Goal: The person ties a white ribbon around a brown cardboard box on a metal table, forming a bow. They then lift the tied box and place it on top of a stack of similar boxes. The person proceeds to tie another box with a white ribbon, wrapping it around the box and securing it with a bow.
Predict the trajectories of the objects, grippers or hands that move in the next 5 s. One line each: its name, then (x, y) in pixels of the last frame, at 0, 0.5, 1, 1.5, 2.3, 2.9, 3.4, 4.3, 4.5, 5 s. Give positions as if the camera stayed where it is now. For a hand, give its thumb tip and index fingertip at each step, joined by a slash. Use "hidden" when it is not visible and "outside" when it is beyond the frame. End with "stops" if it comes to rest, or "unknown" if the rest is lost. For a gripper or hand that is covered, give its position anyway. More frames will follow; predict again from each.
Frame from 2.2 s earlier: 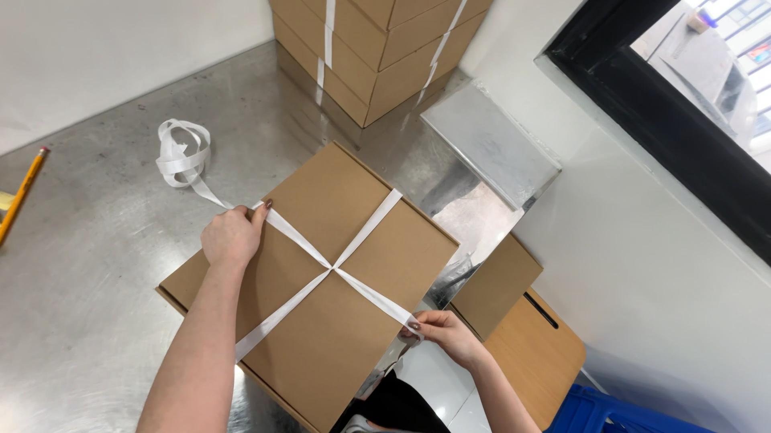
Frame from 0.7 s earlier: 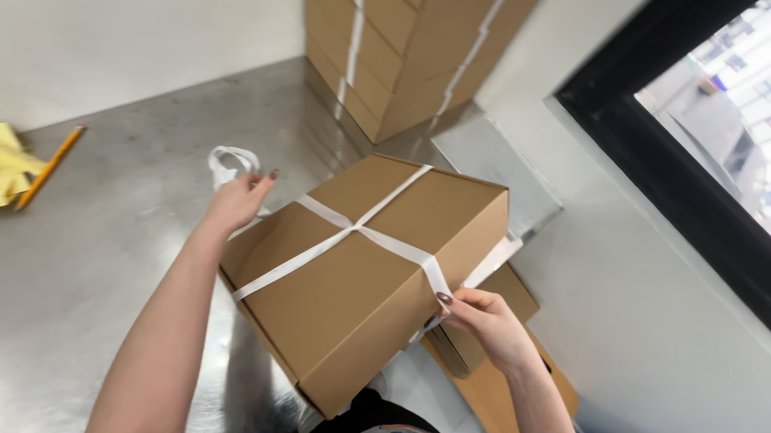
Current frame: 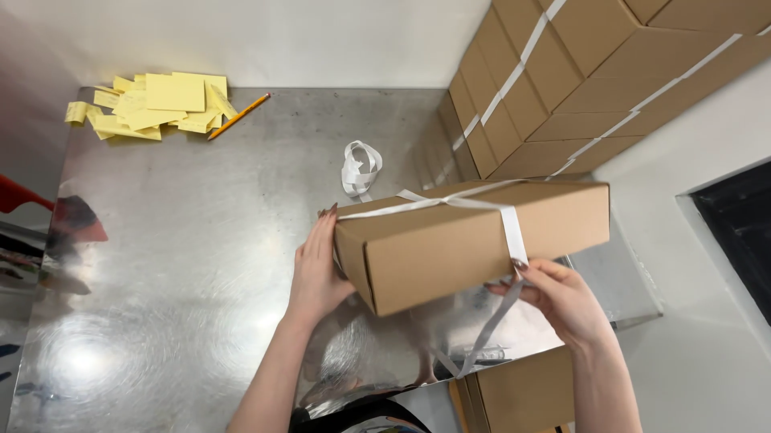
brown cardboard box: (464, 241) (470, 194) (444, 163) (413, 157) (394, 38) (366, 44) (344, 128) (369, 218) (373, 217) (389, 219)
white ribbon: (506, 212) (509, 199) (494, 192) (461, 184) (424, 101) (419, 96) (399, 151) (403, 202) (396, 204) (397, 212)
left hand: (354, 282)/(334, 214) (377, 254)/(348, 195) (388, 224)/(348, 171) (375, 185)/(332, 153) (294, 60)/outside (237, 54)/outside (278, 146)/(258, 138) (317, 196)/(294, 219) (320, 203)/(292, 223) (400, 307)/(392, 311)
right hand: (519, 263)/(514, 275) (508, 225)/(501, 235) (485, 210)/(476, 218) (453, 240)/(439, 246) (437, 201)/(436, 195) (427, 212)/(430, 201) (590, 357)/(577, 364) (614, 214)/(600, 240) (591, 206)/(575, 224) (551, 211)/(538, 224)

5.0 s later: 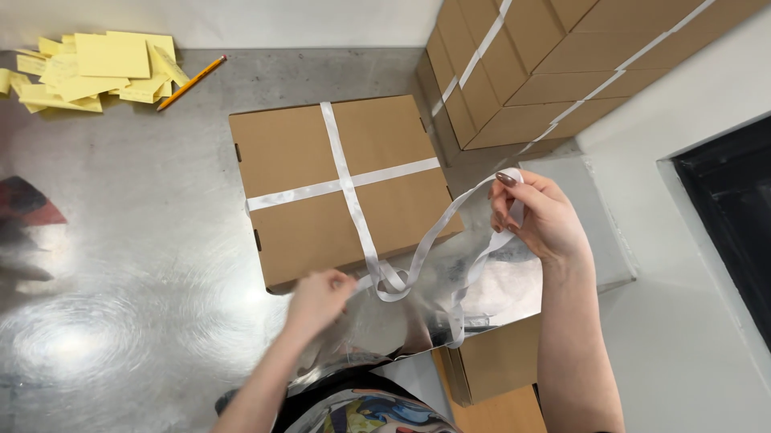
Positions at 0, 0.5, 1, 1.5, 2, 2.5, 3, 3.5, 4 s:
white ribbon: (347, 184) (359, 187) (374, 214) (357, 210) (345, 193) (350, 188) (357, 190) (358, 188) (360, 178)
left hand: (356, 283)/(351, 287) (381, 279)/(383, 295) (377, 308)/(383, 320) (373, 318)/(379, 329) (381, 335)/(371, 355) (391, 323)/(381, 341) (334, 281)/(331, 296) (356, 270)/(333, 212) (358, 255)/(332, 201)
right hand: (506, 178)/(493, 193) (523, 192)/(501, 186) (541, 133)/(502, 109) outside outside (378, 240)/(385, 259) (376, 274)/(375, 289) (386, 290)/(387, 306) (383, 309)/(389, 330)

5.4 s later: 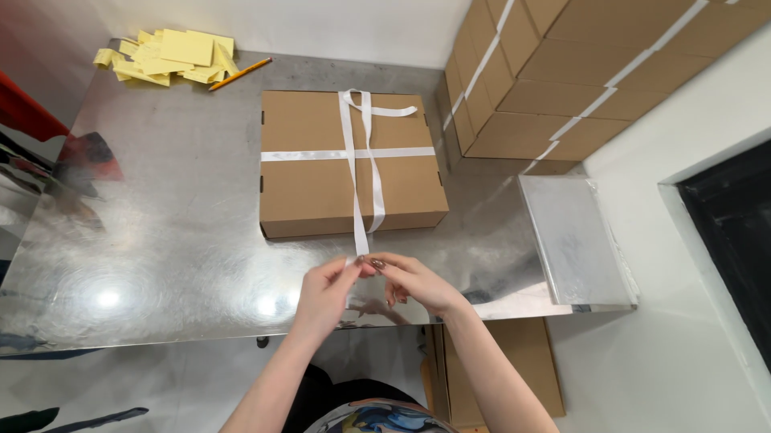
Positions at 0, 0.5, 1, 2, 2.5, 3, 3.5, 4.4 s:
white ribbon: (352, 155) (363, 160) (363, 161) (359, 161) (341, 145) (353, 107) (343, 107) (348, 117)
left hand: (361, 262)/(374, 271) (395, 262)/(407, 249) (405, 283)/(423, 285) (377, 201)/(393, 206) (330, 62)/(333, 60) (307, 65)/(294, 80) (336, 137)/(335, 142) (329, 167)/(323, 162)
right hand: (378, 263)/(365, 266) (377, 303)/(368, 274) (401, 341)/(401, 360) (391, 319)/(392, 321) (362, 209)/(362, 207) (351, 107)/(351, 112) (341, 92)/(343, 98) (341, 122)/(340, 121)

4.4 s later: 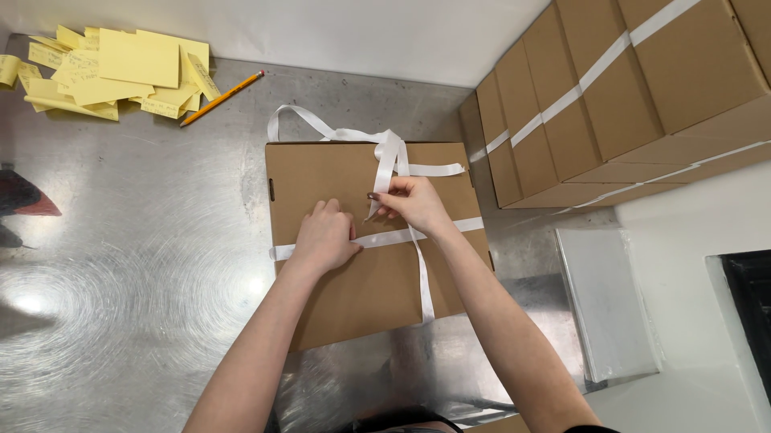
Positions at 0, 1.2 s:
white ribbon: (382, 186) (365, 230)
right hand: (375, 199)/(373, 195) (368, 233)/(362, 233)

